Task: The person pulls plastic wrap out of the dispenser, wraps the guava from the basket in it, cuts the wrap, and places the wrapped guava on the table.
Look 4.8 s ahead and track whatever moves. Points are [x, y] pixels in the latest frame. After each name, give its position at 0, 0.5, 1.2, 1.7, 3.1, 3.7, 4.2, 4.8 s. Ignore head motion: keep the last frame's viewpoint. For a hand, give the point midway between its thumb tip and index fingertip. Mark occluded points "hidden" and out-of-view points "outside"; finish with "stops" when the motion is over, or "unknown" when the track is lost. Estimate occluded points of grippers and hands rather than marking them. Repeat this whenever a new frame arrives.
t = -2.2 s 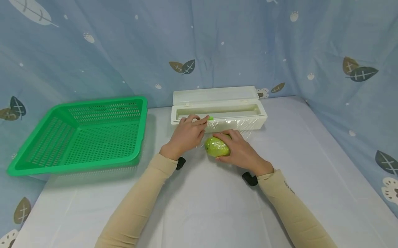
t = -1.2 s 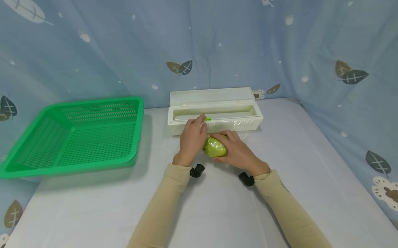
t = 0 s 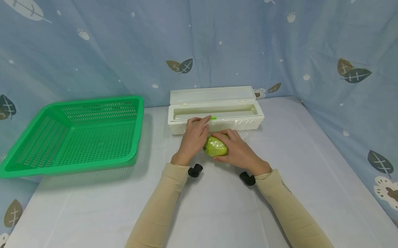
clear plastic wrap: [227, 130] [227, 130] [226, 131] [224, 132] [216, 137] [212, 138] stops
left hand: [208, 120] [208, 121] [213, 133] [219, 147] [213, 142] stops
right hand: [211, 148] [211, 148] [213, 147] [216, 143] [222, 120] [211, 126] stops

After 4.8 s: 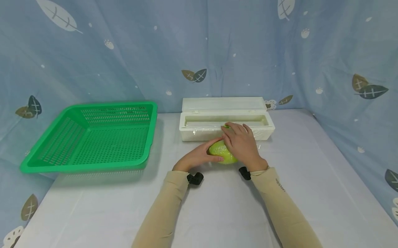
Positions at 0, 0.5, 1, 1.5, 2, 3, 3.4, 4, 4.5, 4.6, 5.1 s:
clear plastic wrap: [221, 146] [221, 146] [222, 145] [223, 145] [225, 145] [228, 144] [229, 144] [234, 144] stops
green slide cutter: [227, 127] [229, 127] [231, 127] [234, 127] [236, 127] [242, 126] [244, 126] [251, 126] [255, 126] [255, 126] [259, 126]
right hand: [222, 132] [224, 131] [226, 130] [229, 130] [231, 130] [238, 130] [240, 130] [247, 130] [251, 129] [251, 129] [256, 129]

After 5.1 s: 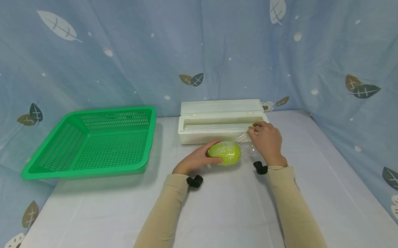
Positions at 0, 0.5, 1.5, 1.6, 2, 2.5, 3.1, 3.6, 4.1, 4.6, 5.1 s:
clear plastic wrap: [234, 145] [235, 146] [236, 146] [235, 146] [236, 146] [235, 146] [238, 148] [235, 147] [233, 148] [227, 151] [225, 151]
green slide cutter: [256, 127] hidden hidden hidden hidden [268, 127] stops
right hand: [253, 130] [260, 130] [266, 130] [268, 129] [269, 125] [277, 134] [261, 145] [243, 144] [234, 146] stops

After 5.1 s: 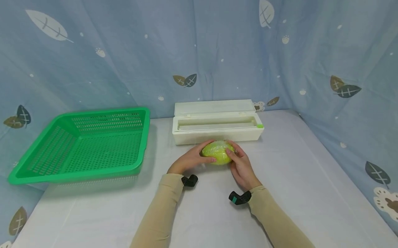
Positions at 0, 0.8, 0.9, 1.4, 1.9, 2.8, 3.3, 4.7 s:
clear plastic wrap: [220, 149] [219, 149] [219, 149] [218, 151] [218, 152] [217, 151] [209, 149] [211, 150]
left hand: [214, 150] [214, 150] [214, 150] [215, 152] [216, 153] [213, 152] [196, 144] [200, 152]
right hand: [226, 146] [220, 154] [223, 149] [223, 143] [219, 146] [218, 147] [220, 144] [218, 146]

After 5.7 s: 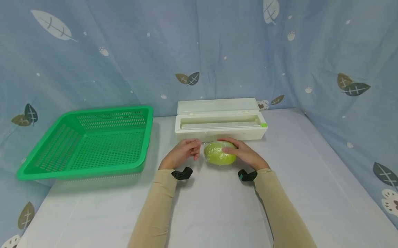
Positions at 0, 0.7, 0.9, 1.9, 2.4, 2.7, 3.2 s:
clear plastic wrap: [215, 149] [219, 148] [219, 148] [221, 151] [222, 150] [221, 150] [221, 155]
left hand: [197, 148] [215, 143] [216, 143] [222, 151] [221, 155] [219, 156] [221, 151]
right hand: [219, 144] [221, 143] [220, 143] [221, 140] [226, 137] [226, 137] [223, 142]

